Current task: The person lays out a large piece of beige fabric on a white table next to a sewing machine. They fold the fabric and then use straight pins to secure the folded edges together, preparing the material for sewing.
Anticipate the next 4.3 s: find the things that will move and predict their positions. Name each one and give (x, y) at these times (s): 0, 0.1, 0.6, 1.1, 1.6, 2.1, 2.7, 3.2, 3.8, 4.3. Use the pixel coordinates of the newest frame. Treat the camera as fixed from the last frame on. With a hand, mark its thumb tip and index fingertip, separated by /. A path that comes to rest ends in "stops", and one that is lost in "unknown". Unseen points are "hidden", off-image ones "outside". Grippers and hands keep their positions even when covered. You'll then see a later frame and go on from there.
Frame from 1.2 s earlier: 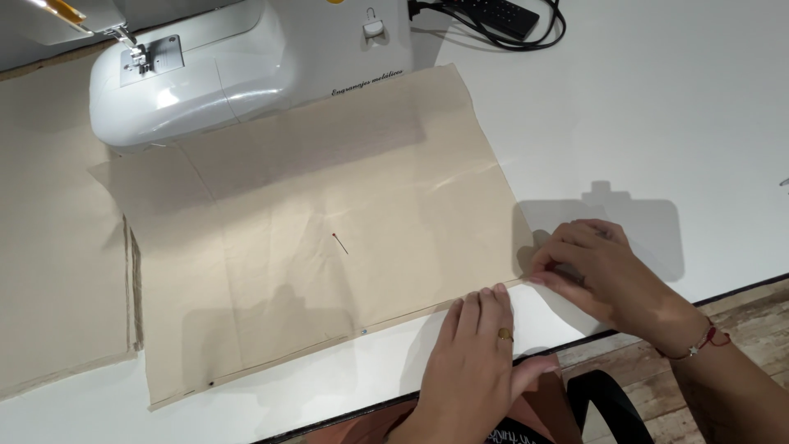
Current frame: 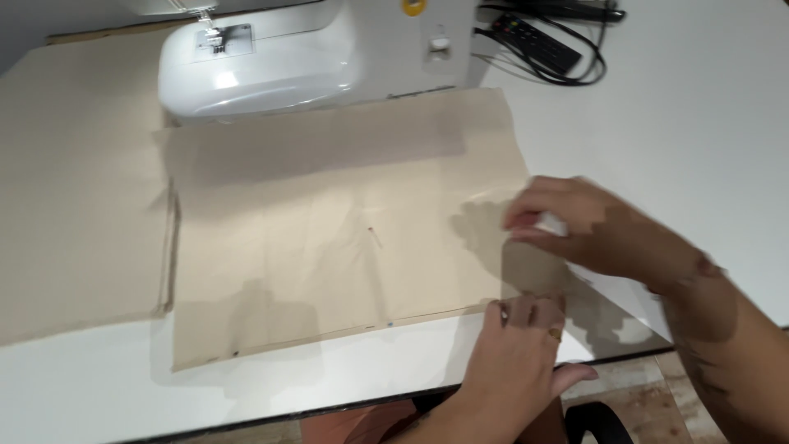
straight pin with dark head: (376, 238) (376, 238) (382, 240) (503, 221) (564, 297) (556, 295) (549, 297) (544, 300) (538, 304) (543, 306)
left hand: (594, 373)/(552, 302) (593, 376)/(551, 307) (589, 372)/(553, 326) (599, 379)/(557, 319) (600, 374)/(559, 296) (572, 383)/(550, 320) (574, 385)/(537, 340) (570, 384)/(537, 345) (576, 382)/(534, 351) (568, 375)/(534, 345)
right hand: (512, 242)/(506, 237) (456, 239)/(447, 237) (377, 229)/(383, 232) (518, 230)/(501, 213) (581, 299)/(573, 294) (582, 301)/(560, 291) (583, 304)/(557, 291) (586, 301)/(556, 292) (570, 295)/(553, 296) (574, 313)/(566, 297)

